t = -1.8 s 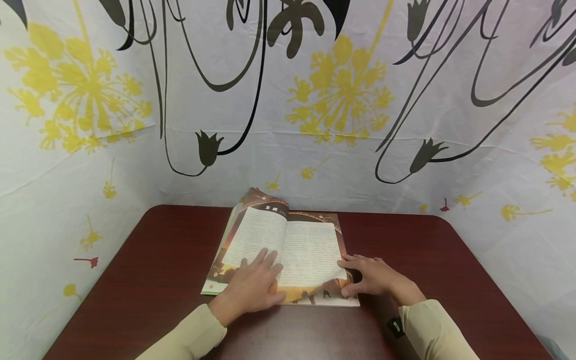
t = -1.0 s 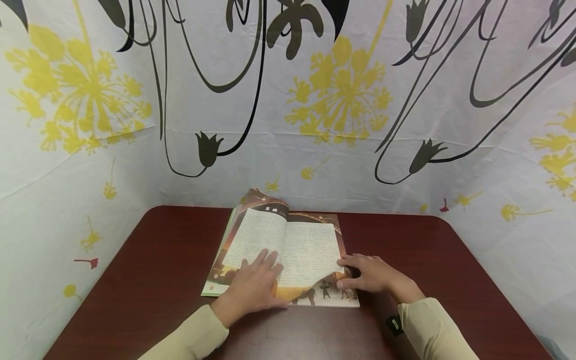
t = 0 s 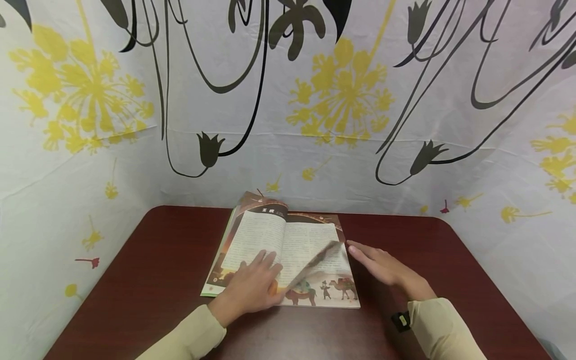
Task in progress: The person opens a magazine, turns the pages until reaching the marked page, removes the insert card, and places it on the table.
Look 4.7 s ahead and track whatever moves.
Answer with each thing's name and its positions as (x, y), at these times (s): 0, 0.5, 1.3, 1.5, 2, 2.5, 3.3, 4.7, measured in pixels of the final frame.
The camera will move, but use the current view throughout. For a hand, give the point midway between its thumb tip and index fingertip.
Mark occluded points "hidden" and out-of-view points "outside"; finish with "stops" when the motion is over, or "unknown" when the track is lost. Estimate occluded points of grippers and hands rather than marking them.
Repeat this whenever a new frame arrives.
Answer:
left hand: (285, 282) (291, 263) (298, 274) (296, 274) (292, 277) (287, 279) (286, 275) (290, 283)
right hand: (355, 246) (349, 280) (349, 284) (349, 285) (350, 284) (350, 284) (349, 284) (345, 273)

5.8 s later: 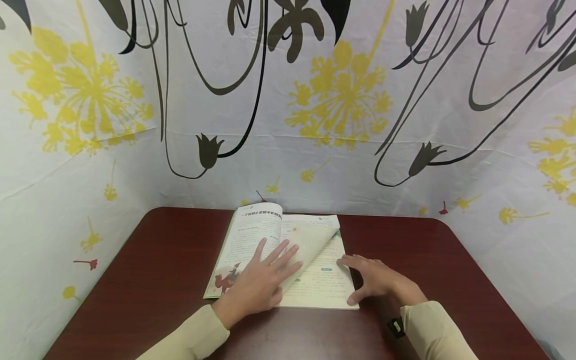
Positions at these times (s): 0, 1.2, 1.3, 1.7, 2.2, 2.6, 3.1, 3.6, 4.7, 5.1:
left hand: (296, 274) (285, 276) (285, 276) (283, 276) (283, 275) (283, 275) (283, 275) (286, 276) (298, 288) (297, 282)

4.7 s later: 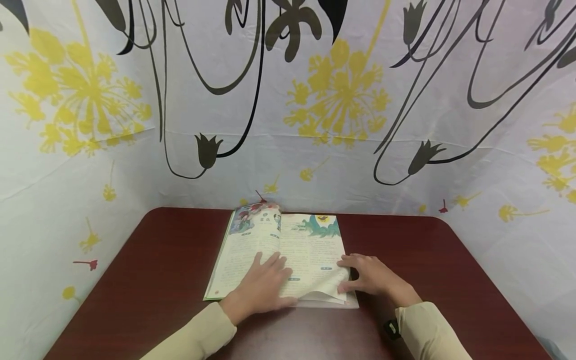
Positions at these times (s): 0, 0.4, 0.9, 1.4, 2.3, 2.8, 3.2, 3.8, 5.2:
left hand: (298, 287) (296, 282) (299, 271) (299, 268) (287, 277) (284, 276) stops
right hand: (343, 277) (344, 273) (354, 250) (346, 274) (345, 276) (344, 276) (341, 273) (327, 262) (312, 256)

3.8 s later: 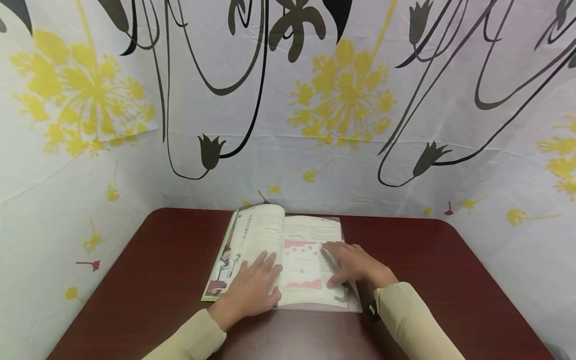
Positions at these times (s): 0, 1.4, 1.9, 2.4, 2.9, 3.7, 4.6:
pink and white insert card: (302, 264) (300, 262) (300, 264) (301, 269) (310, 269) (356, 261) hidden
right hand: (330, 264) (314, 258) (316, 254) (318, 247) (329, 242) (376, 236) unknown

